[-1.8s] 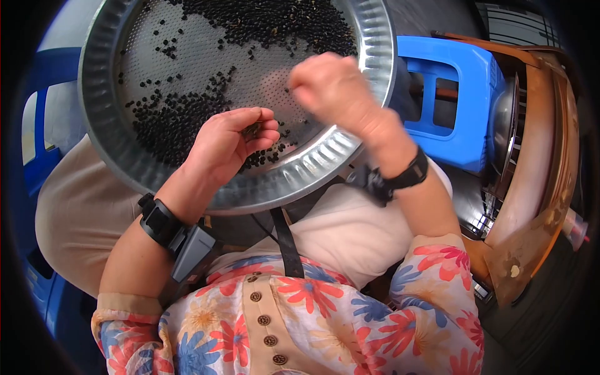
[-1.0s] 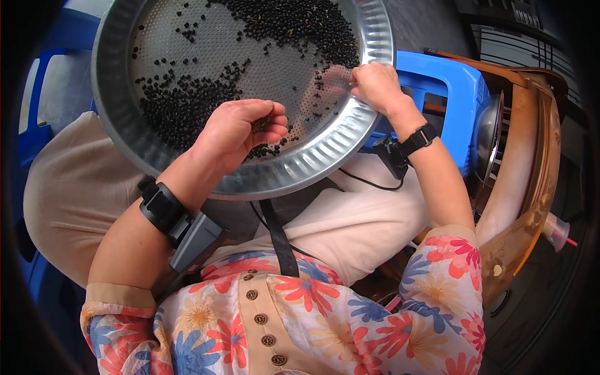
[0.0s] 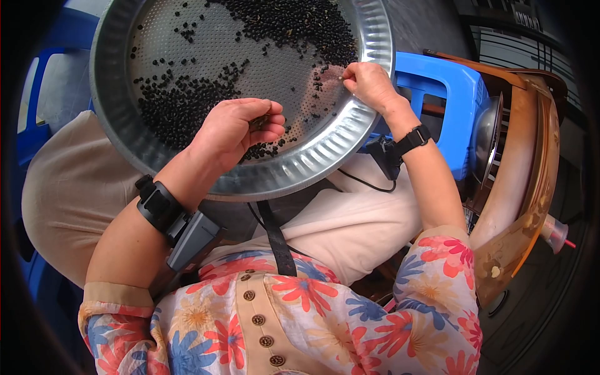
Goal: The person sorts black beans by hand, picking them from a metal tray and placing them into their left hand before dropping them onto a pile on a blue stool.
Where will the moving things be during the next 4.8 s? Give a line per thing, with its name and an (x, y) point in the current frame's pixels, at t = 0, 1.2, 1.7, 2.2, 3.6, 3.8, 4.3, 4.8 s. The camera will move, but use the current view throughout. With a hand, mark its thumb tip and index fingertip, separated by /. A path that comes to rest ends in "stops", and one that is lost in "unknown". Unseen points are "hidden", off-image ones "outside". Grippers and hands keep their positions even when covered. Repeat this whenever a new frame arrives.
right hand: (347, 80)/(347, 79) (334, 69)/(329, 55) (340, 72)/(331, 67) (314, 71)/(312, 70) (322, 48)/(322, 47) (319, 49)/(317, 53) (320, 69)/(320, 66) (322, 66)/(321, 68)

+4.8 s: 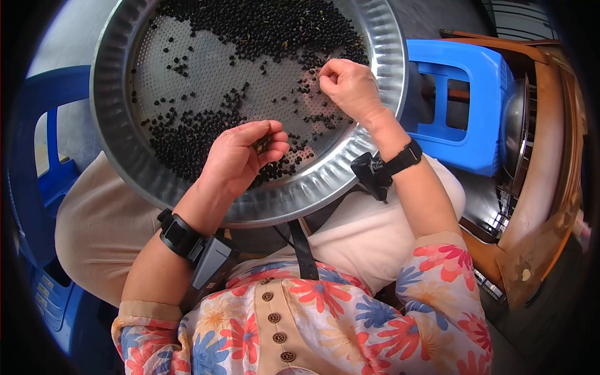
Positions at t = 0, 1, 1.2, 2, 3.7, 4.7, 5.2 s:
handful of discolored beans: (262, 143) (265, 143) (265, 144) (265, 144) (266, 143) (261, 143) (272, 163)
left hand: (264, 123)/(278, 126) (266, 123)/(280, 127) (267, 123)/(281, 127) (268, 123)/(282, 127) (269, 123)/(283, 127) (262, 121)/(276, 125) (276, 140)/(289, 148)
right hand: (326, 75)/(326, 76) (337, 77)/(335, 74) (333, 76)/(331, 75) (332, 85)/(334, 85) (327, 91)/(329, 90) (300, 109)/(302, 110) (292, 106)/(294, 104)

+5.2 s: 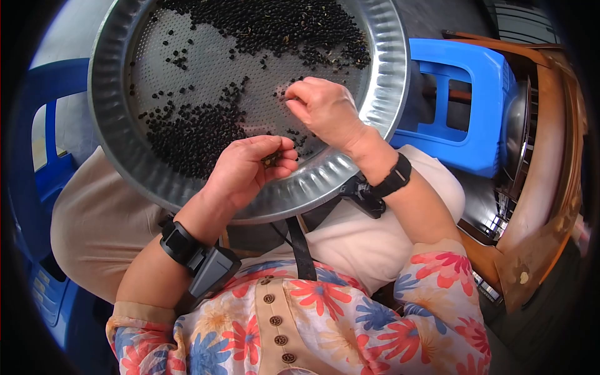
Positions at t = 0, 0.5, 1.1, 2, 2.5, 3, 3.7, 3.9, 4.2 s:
handful of discolored beans: (271, 158) (254, 141) (264, 142) stops
left hand: (275, 136)/(288, 144) (256, 121)/(271, 123) (266, 121)/(280, 126) stops
right hand: (293, 101)/(294, 99) (274, 130)/(281, 127) (341, 66)/(339, 65) (317, 100)/(314, 101) (345, 80)/(346, 81) (336, 78)/(333, 80) (314, 91)/(315, 87) (312, 91)/(312, 88) (309, 97)/(311, 100)

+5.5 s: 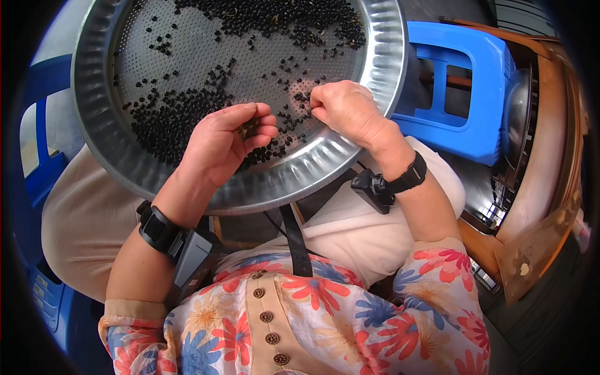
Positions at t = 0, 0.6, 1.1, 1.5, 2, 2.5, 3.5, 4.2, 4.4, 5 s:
handful of discolored beans: (248, 128) (248, 129) (247, 129) (247, 129) (247, 130) (247, 130) (209, 116) (90, 185) (95, 195) hidden
left hand: (250, 106)/(266, 110) (251, 106)/(266, 112) (249, 106)/(266, 110) (248, 105)/(266, 110) (248, 106)/(266, 110) (250, 106)/(265, 111) (208, 91)/(226, 92) (68, 174)/(77, 155) (71, 184)/(81, 165) unknown
right hand: (319, 108)/(320, 107) (318, 105)/(318, 106) (314, 109)/(316, 109) (332, 92)/(332, 94) (321, 102)/(322, 101) (302, 109)/(304, 112) (286, 107)/(291, 106) (258, 113)/(263, 110) (256, 106)/(259, 104) (171, 133)/(178, 129)

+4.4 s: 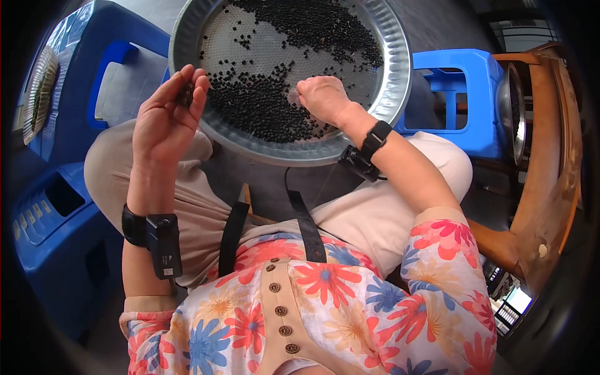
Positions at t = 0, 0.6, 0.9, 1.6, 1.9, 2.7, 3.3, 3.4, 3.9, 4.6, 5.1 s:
handful of discolored beans: (186, 95) (63, 118) hidden hidden hidden hidden hidden hidden hidden hidden hidden
left hand: (172, 78)/(189, 69) (50, 103)/(57, 92) unknown
right hand: (305, 94)/(306, 95) (255, 81)/(259, 81) (153, 82)/(162, 81) unknown

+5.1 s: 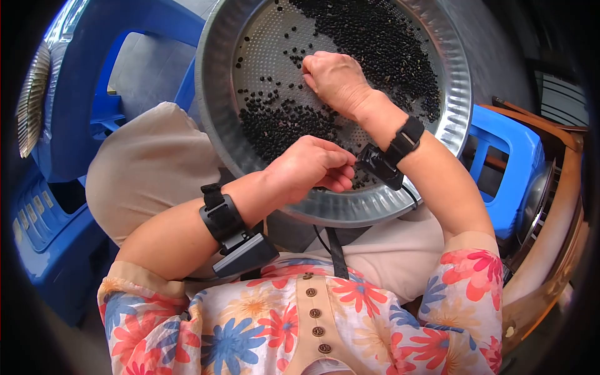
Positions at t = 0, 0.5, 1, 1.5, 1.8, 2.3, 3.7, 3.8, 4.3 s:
left hand: (349, 154)/(353, 163) (321, 93)/(339, 102) (373, 85)/(386, 100) (372, 92)/(386, 106) (355, 61)/(374, 77) (350, 41)/(370, 58) unknown
right hand: (308, 74)/(310, 71) (328, 108)/(331, 103) (416, 137)/(415, 133) (387, 162)/(386, 161) (347, 141)/(345, 129) (331, 124)/(330, 119) (335, 115)/(335, 108) (361, 97)/(358, 91) (325, 123)/(322, 123)

